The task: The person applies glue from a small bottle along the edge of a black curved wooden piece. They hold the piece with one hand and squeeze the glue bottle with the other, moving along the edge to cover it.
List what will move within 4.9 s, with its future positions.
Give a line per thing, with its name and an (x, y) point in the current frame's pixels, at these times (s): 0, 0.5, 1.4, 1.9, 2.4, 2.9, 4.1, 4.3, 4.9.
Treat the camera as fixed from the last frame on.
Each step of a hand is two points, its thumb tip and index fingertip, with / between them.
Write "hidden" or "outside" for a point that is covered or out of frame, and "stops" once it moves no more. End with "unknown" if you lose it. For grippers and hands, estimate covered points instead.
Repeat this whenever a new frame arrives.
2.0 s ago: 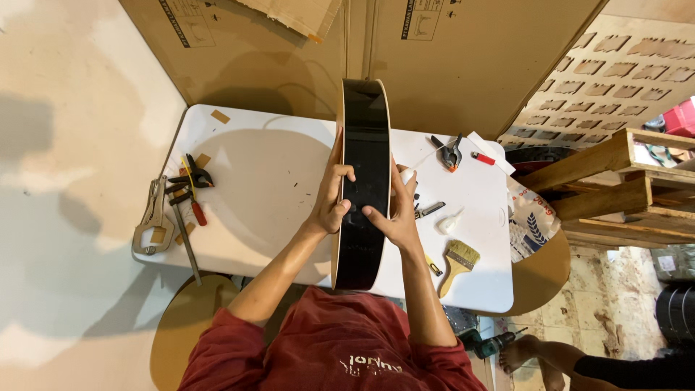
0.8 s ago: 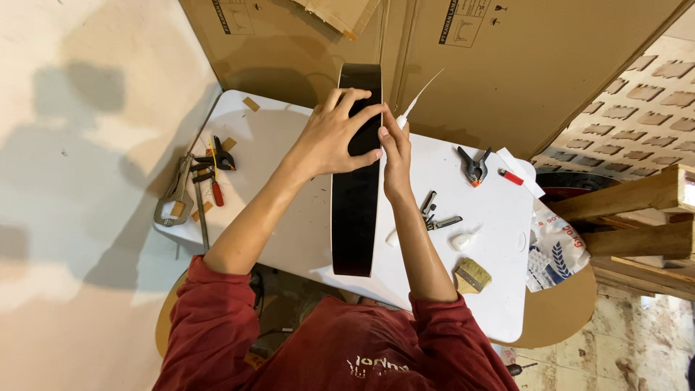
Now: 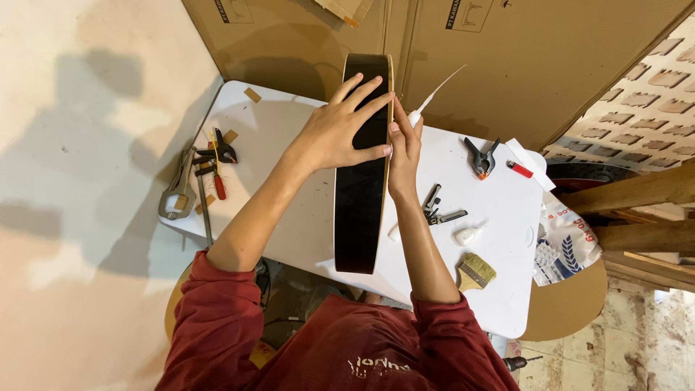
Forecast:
white glue bottle with long nozzle: (414, 118) (406, 116) (406, 112) (399, 111) (422, 115) (404, 113) (411, 115) (421, 115) (417, 107)
left hand: (392, 154)/(394, 95) (389, 146)/(397, 97) (392, 161)/(397, 100) (391, 163)/(389, 105) (386, 155)/(386, 110) (388, 163)/(389, 97) (389, 154)/(386, 106) (389, 155)/(384, 113) (389, 157)/(385, 115)
right hand: (392, 126)/(395, 95) (387, 123)/(389, 100) (385, 123)/(386, 97) (380, 123)/(380, 98) (399, 127)/(393, 108) (379, 129)/(380, 107) (394, 129)/(384, 107) (408, 136)/(391, 118) (396, 123)/(394, 94)

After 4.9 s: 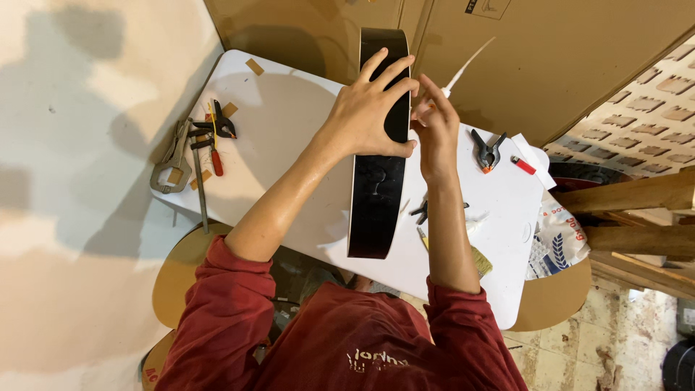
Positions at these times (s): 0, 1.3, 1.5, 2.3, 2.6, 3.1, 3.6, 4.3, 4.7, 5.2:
white glue bottle with long nozzle: (443, 95) (450, 38) (448, 40) (426, 34) (431, 34) (437, 38) (436, 38) (452, 61) (470, 65) (472, 77)
left hand: (411, 145)/(410, 100) (427, 158)/(431, 96) (425, 157)/(429, 97) (412, 152)/(412, 93) (416, 153)/(415, 92) (419, 153)/(419, 94) (419, 162)/(417, 94) (416, 159)/(417, 95) (414, 154)/(413, 91) (416, 149)/(415, 86)
right hand: (421, 109)/(419, 78) (424, 45)/(418, 42) (424, 46)/(417, 39) (407, 45)/(397, 39) (408, 47)/(401, 40) (413, 50)/(405, 41) (413, 50)/(407, 40) (441, 62)/(432, 47) (457, 68)/(449, 46) (465, 87)/(477, 60)

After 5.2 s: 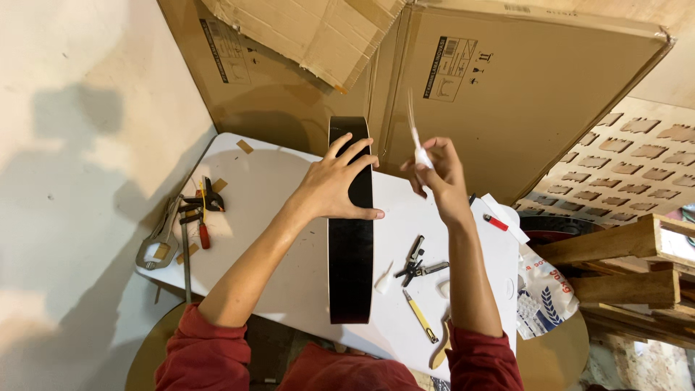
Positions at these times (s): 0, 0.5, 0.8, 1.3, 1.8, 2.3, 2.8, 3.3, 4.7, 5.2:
white glue bottle with long nozzle: (422, 159) (457, 172) (457, 172) (404, 172) (389, 170) (408, 174) (453, 173) (441, 176) (457, 166) (452, 162)
right hand: (418, 167)/(425, 145) (462, 173)/(458, 159) (458, 168)/(465, 161) (397, 177)/(407, 167) (370, 179)/(393, 166) (407, 179)/(415, 161) (451, 173)/(448, 163) (435, 175)/(453, 163) (452, 164)/(441, 161) (446, 160)/(434, 160)

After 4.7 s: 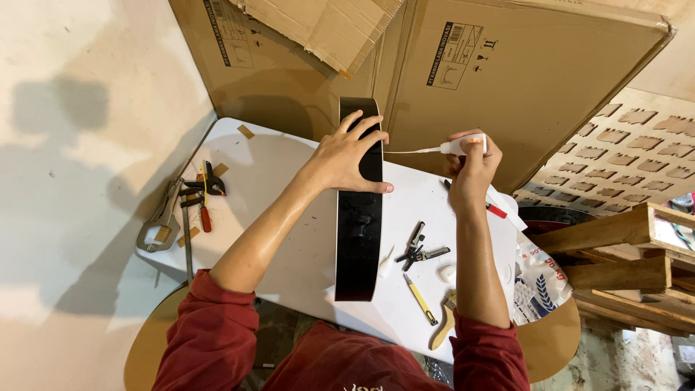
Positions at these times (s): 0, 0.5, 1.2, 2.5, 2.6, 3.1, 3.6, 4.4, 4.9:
white glue bottle with long nozzle: (466, 144) (462, 140) (462, 142) (400, 155) (401, 156) (405, 156) (408, 156) (411, 155) (411, 128)
left hand: (390, 193)/(386, 143) (391, 194)/(385, 142) (391, 196)/(385, 143) (385, 202)/(381, 138) (385, 200)/(381, 138) (387, 204)/(385, 137) (389, 205)/(388, 136) (388, 209)/(383, 126) (389, 210)/(376, 126)
right hand: (461, 143)/(449, 140) (456, 138)/(444, 138) (457, 140)/(446, 141) (381, 168)/(405, 139) (380, 168)/(405, 140) (384, 169)/(409, 140) (387, 171)/(413, 138) (391, 165)/(413, 139) (391, 133)/(415, 113)

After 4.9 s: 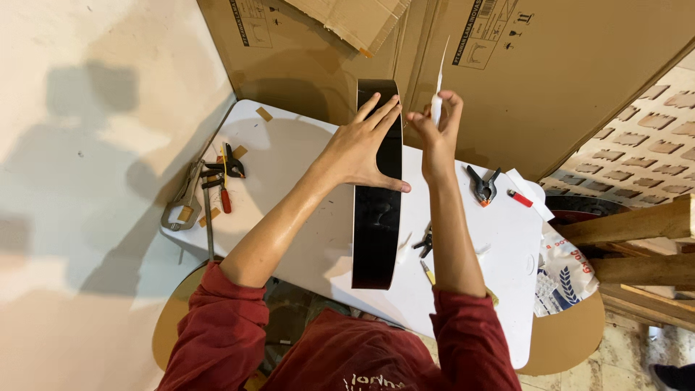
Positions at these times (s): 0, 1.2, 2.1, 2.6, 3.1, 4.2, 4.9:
white glue bottle with long nozzle: (437, 110) (419, 178) (413, 93) (409, 107) (414, 112) (425, 93) (427, 91)
left hand: (411, 196)/(400, 107) (391, 137)/(398, 105) (388, 138)/(394, 106) (389, 142)/(397, 108) (390, 147)/(400, 112) (391, 138)/(406, 107) (393, 136)/(406, 107)
right hand: (414, 115)/(442, 94) (410, 170)/(411, 173) (398, 89)/(405, 87) (399, 104)/(402, 106) (407, 108)/(407, 110) (409, 105)/(417, 91) (414, 109)/(417, 86)

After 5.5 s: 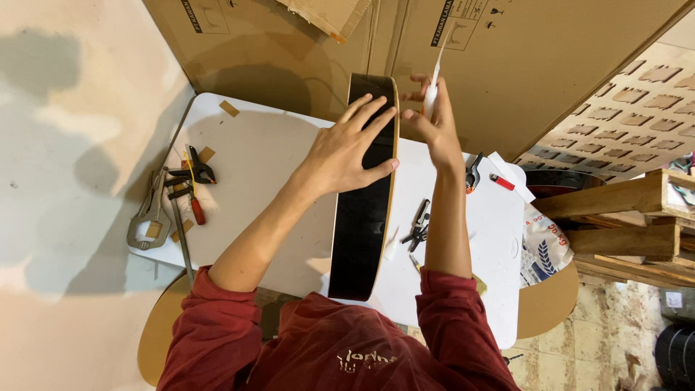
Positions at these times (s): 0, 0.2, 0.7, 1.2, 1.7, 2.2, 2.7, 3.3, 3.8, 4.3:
white glue bottle with long nozzle: (430, 100) (418, 141) (415, 157) (411, 160) (409, 158) (416, 168) (422, 170) (423, 170) (423, 171) (428, 178)
left hand: (393, 166)/(395, 111) (386, 158)/(389, 109) (396, 158)/(394, 108) (394, 153)/(400, 117) (384, 131)/(392, 117) (387, 128)/(395, 114) (385, 121)/(385, 117) (380, 117)/(385, 115) (388, 127)/(385, 113) (391, 129)/(381, 95)
right hand: (403, 111)/(418, 89) (387, 153)/(403, 131) (390, 166)/(407, 150) (388, 166)/(405, 152) (385, 162)/(400, 149) (387, 170)/(405, 163) (404, 163)/(401, 158) (395, 170)/(413, 167) (394, 173)/(414, 167) (402, 173)/(421, 174)

